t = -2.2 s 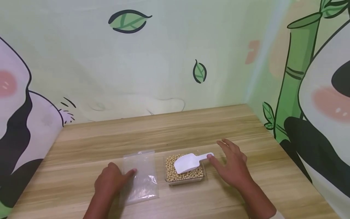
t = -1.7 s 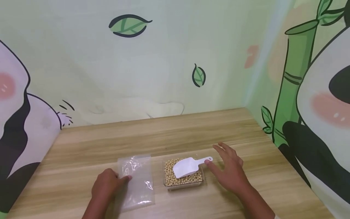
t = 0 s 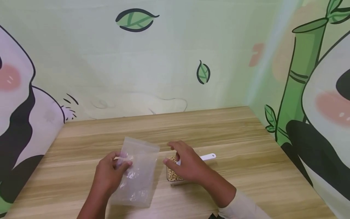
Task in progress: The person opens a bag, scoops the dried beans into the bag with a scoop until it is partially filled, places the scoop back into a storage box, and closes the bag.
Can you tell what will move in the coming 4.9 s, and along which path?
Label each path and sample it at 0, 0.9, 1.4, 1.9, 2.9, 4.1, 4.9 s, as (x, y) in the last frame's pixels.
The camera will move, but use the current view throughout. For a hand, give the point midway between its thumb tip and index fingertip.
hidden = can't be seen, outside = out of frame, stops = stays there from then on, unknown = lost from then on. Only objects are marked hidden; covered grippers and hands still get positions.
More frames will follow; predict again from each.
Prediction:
clear plastic zip bag: (137, 172) (155, 163) (166, 165) (170, 174) (170, 178) (183, 187) (181, 186)
left hand: (131, 155) (146, 151) (156, 155) (146, 151) (161, 156) (179, 172) (174, 175)
right hand: (165, 149) (169, 153) (176, 154) (179, 166) (177, 179) (186, 180) (185, 180)

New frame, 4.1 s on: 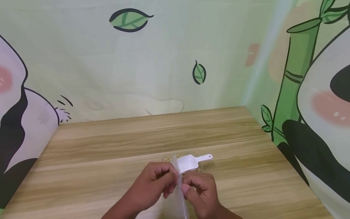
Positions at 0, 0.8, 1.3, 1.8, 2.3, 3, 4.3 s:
clear plastic zip bag: (178, 189) (176, 188) (174, 181) (173, 180) (170, 186) (170, 185) (167, 182)
left hand: (174, 174) (170, 177) (156, 173) (152, 173) (161, 174) (168, 174) (169, 174)
right hand: (182, 182) (180, 182) (188, 175) (189, 172) (178, 175) (170, 181) (171, 174)

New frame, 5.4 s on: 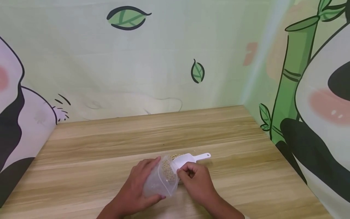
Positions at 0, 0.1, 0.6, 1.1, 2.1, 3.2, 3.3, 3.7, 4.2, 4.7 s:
clear plastic zip bag: (161, 179) (161, 178) (157, 170) (155, 166) stops
white plastic scoop: (188, 161) (188, 161) (188, 161) (188, 163) (195, 158) (199, 157) (198, 158) (195, 160) (192, 161) (191, 160)
left hand: (161, 171) (161, 170) (156, 166) (155, 162) stops
right hand: (175, 169) (176, 168) (205, 145) (201, 152) (206, 146) (206, 149) (206, 149) (205, 149) (204, 150) (208, 149)

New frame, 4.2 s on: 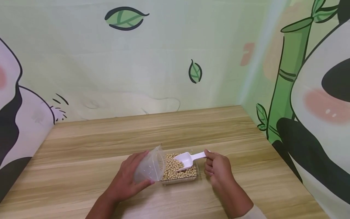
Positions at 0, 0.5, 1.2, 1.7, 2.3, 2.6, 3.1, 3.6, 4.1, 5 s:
white plastic scoop: (188, 160) (187, 158) (179, 158) (175, 157) (191, 151) (195, 155) (193, 156) (191, 157) (189, 159) (183, 156)
right hand: (201, 149) (205, 149) (197, 148) (188, 151) (202, 144) (198, 147) (198, 150) (202, 148) (205, 150) (205, 148)

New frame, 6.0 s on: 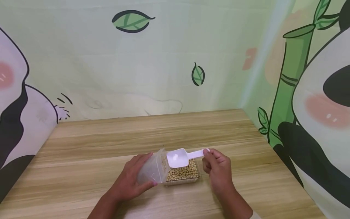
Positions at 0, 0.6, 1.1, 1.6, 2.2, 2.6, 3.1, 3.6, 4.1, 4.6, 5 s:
white plastic scoop: (183, 157) (197, 156) (194, 159) (191, 160) (191, 161) (189, 160) (184, 157) (178, 157) (184, 154) (194, 156) (194, 158)
right hand: (200, 151) (205, 149) (202, 152) (202, 150) (207, 152) (207, 152) (205, 150) (195, 152) (200, 150) (201, 149) (198, 151)

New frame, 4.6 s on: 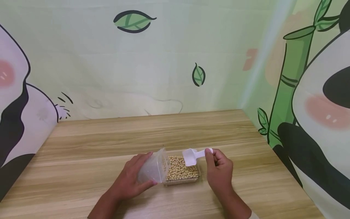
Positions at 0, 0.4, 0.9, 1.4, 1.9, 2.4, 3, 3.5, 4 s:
white plastic scoop: (194, 156) (195, 157) (193, 159) (191, 159) (190, 160) (188, 156) (177, 157) (177, 158) (192, 155)
right hand: (201, 149) (198, 150) (202, 149) (207, 152) (207, 152) (207, 150) (200, 154) (192, 153) (205, 147)

